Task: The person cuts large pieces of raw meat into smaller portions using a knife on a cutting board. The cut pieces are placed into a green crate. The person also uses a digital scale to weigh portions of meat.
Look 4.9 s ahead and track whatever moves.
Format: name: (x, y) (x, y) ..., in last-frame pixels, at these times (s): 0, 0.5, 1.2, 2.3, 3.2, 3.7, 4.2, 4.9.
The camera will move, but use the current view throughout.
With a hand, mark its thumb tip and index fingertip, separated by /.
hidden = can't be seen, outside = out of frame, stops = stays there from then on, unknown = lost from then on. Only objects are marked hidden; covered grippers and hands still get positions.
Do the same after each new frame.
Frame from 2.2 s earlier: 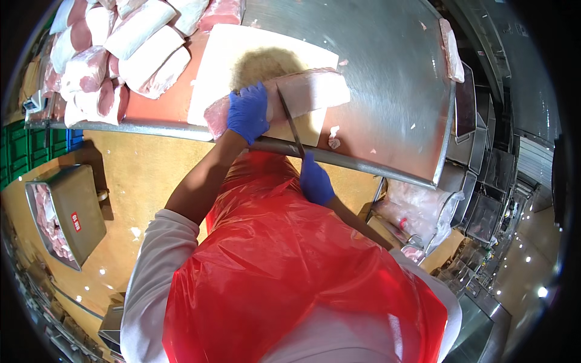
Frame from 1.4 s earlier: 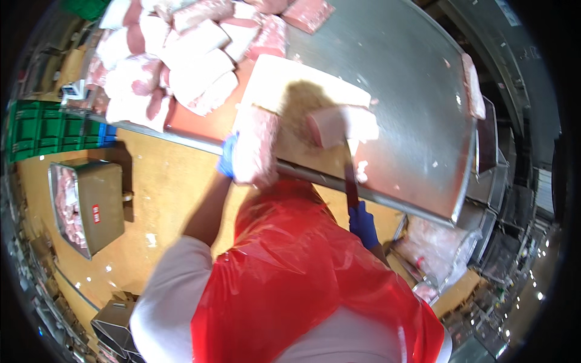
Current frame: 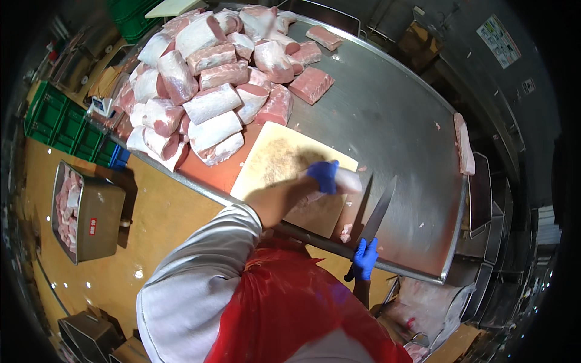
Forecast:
large black-handled butcher knife: (376, 218) (372, 228) (399, 250) hidden (400, 284) (418, 276) (355, 226) (313, 177)
fat-capped pork loin portion: (338, 181) (272, 65) hidden hidden hidden hidden hidden hidden
long fat-capped pork loin: (464, 144) (464, 144) (464, 144) (463, 144) (435, 176) (400, 189) (306, 189) (310, 185)
left hand: (337, 188)/(335, 165) (261, 45)/(266, 48) (332, 142)/(332, 135) (467, 173)/(471, 159) (413, 199)/(420, 177) (384, 193)/(384, 166) (258, 167)/(256, 126) (288, 204)/(293, 161)
right hand: (362, 240)/(363, 242) (359, 250)/(360, 252) (379, 264)/(379, 265) (418, 269)/(413, 270) (411, 270)/(408, 270) (409, 280)/(407, 279) (343, 257)/(345, 254) (308, 207)/(313, 205)

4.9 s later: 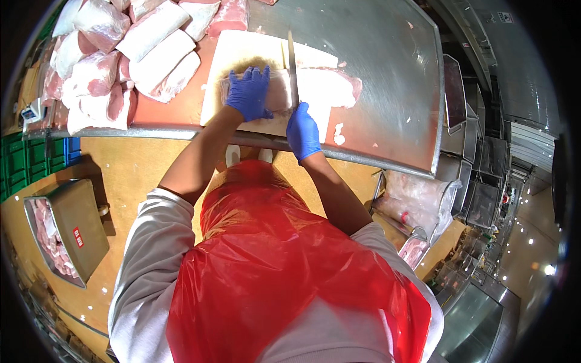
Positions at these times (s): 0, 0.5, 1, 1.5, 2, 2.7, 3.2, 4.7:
large black-handled butcher knife: (293, 80) (290, 82) (284, 70) (299, 152) (327, 136) (350, 118) (317, 112) (336, 125)
long fat-capped pork loin: (292, 90) (290, 90) (320, 87) (320, 87) (320, 87) (320, 88) (290, 91) (176, 32)
thick pork loin portion: hidden hidden (254, 89) (222, 93) hidden hidden hidden hidden
left hand: (270, 116)/(266, 67) (265, 114)/(265, 67) (264, 103)/(268, 70) (233, 89)/(225, 71) unknown
right hand: (295, 115)/(300, 112) (296, 121)/(300, 117) (294, 108)/(296, 101) (315, 187)/(318, 181) (323, 171)/(328, 168) (343, 148)/(348, 151) (316, 151)/(321, 142) (327, 155)/(331, 154)

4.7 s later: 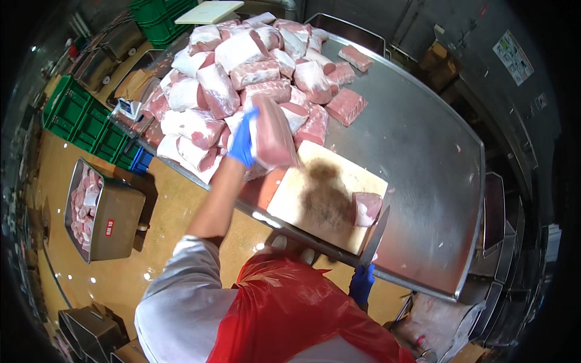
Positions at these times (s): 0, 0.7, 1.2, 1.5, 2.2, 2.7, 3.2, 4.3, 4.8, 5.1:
large black-handled butcher knife: (374, 240) (393, 244) (400, 223) (391, 183) (376, 217) (391, 220) (380, 209) (137, 134) (149, 91) (142, 71)
stained off-white cutting board: (327, 195) (327, 195) (327, 195) (327, 195) (326, 196) (336, 201) (305, 209) (102, 174) (121, 100) (125, 76)
small pork loin end piece: (367, 209) (368, 206) (288, 207) (58, 195) hidden hidden hidden hidden hidden hidden
left hand: (256, 105)/(267, 105) (372, 219)/(378, 197) (278, 208)/(285, 199) (74, 215)/(81, 204) (282, 182)/(267, 188) (282, 184)/(275, 193) (247, 218)/(253, 229) (84, 202)/(87, 197) (99, 107)/(102, 109) (106, 78)/(110, 81)
right hand: (360, 265)/(363, 265) (376, 262)/(376, 264) (392, 232)/(389, 228) (388, 199)/(388, 194) (368, 229)/(366, 230) (385, 228)/(380, 228) (369, 227)/(366, 225) (137, 148)/(138, 148) (144, 98)/(148, 96) (137, 80)/(143, 77)

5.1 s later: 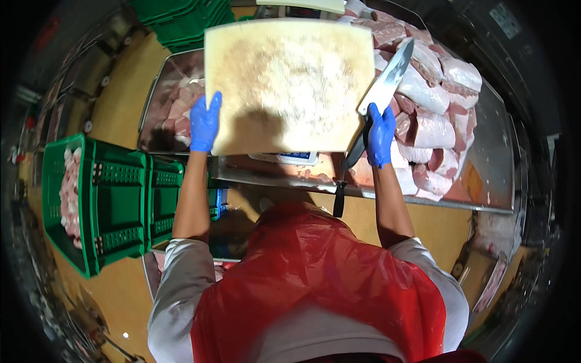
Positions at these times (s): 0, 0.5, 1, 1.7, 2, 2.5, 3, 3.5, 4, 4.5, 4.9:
large black-handled butcher knife: (383, 91) (320, 59) (290, 61) (331, 64) (343, 59) (325, 60) (310, 77) (311, 92) (320, 83) (358, 93) (349, 94)
stained off-white cutting board: (288, 86) (185, 46) (175, 51) (220, 46) (227, 42) (198, 54) (184, 68) (174, 86) (192, 72) (276, 91) (279, 95)
left hand: (217, 93)/(218, 98) (126, 76)/(141, 62) (134, 79)/(149, 62) (163, 65)/(176, 53) (162, 65)/(176, 52) (143, 84)/(155, 69) (135, 92)/(147, 76) unknown
right hand: (372, 103)/(371, 96) outside outside outside outside outside outside outside outside (349, 95)/(350, 101) (341, 96)/(344, 103)

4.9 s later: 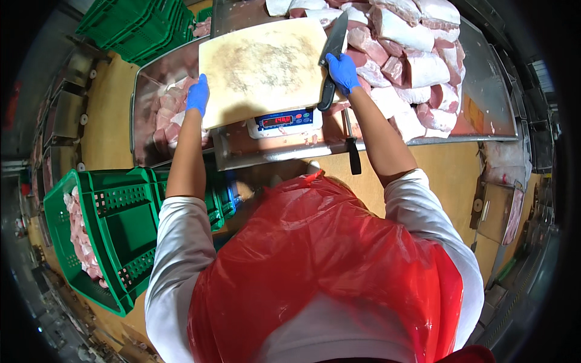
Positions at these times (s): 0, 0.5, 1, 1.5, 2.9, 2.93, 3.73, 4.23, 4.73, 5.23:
large black-handled butcher knife: (332, 50) (382, 87) (378, 115) (384, 130) (388, 135) (388, 135) (421, 157) (404, 158) (470, 137) (486, 131)
honing steel with black handle: (350, 136) (350, 136) (350, 136) (350, 136) (350, 136) (350, 136) (350, 137) (356, 171) (420, 194) (429, 207)
left hand: (199, 75)/(201, 82) (176, 133)/(182, 135) (293, 138)/(287, 143) (311, 115)/(314, 131) (307, 115)/(313, 132) (308, 115)/(314, 133) (362, 157)/(359, 161) (339, 213)/(331, 217) (356, 209)/(351, 212) (352, 213)/(351, 213)
right hand: (325, 53)/(330, 60) (375, 105)/(372, 104) (370, 133)/(366, 137) (375, 146)/(371, 149) (381, 152)/(377, 156) (381, 152)/(377, 157) (409, 178)/(406, 178) (409, 186)/(407, 186) (442, 170)/(440, 170) (427, 154)/(426, 155)

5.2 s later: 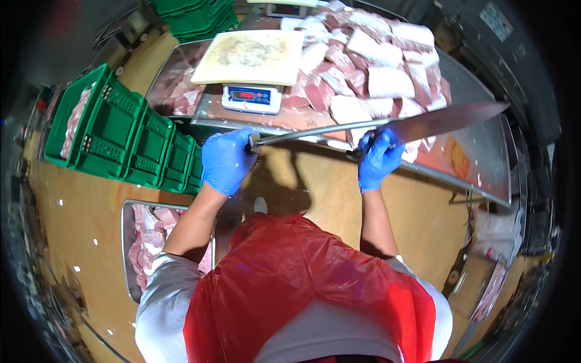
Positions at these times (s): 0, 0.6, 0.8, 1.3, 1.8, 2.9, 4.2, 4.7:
large black-handled butcher knife: (436, 123) (334, 123) (312, 138) (307, 126) (274, 130) (336, 131) (335, 211) (391, 205)
honing steel with black handle: (313, 132) (289, 131) (279, 132) (239, 110) (177, 109) (253, 136) (322, 152) (357, 193)
left hand: (254, 143)/(252, 141) (281, 190)/(275, 194) (277, 187)/(269, 194) (217, 147)/(213, 144) (176, 146)/(173, 148) (236, 198)/(229, 200) (267, 191)/(259, 191) (306, 235)/(296, 230)
right hand: (361, 137)/(360, 138) (330, 143)/(330, 126) (328, 142)/(329, 132) (305, 134)/(305, 134) (279, 132)/(282, 129) (330, 149)/(335, 140) (340, 234)/(341, 230) (387, 223)/(394, 213)

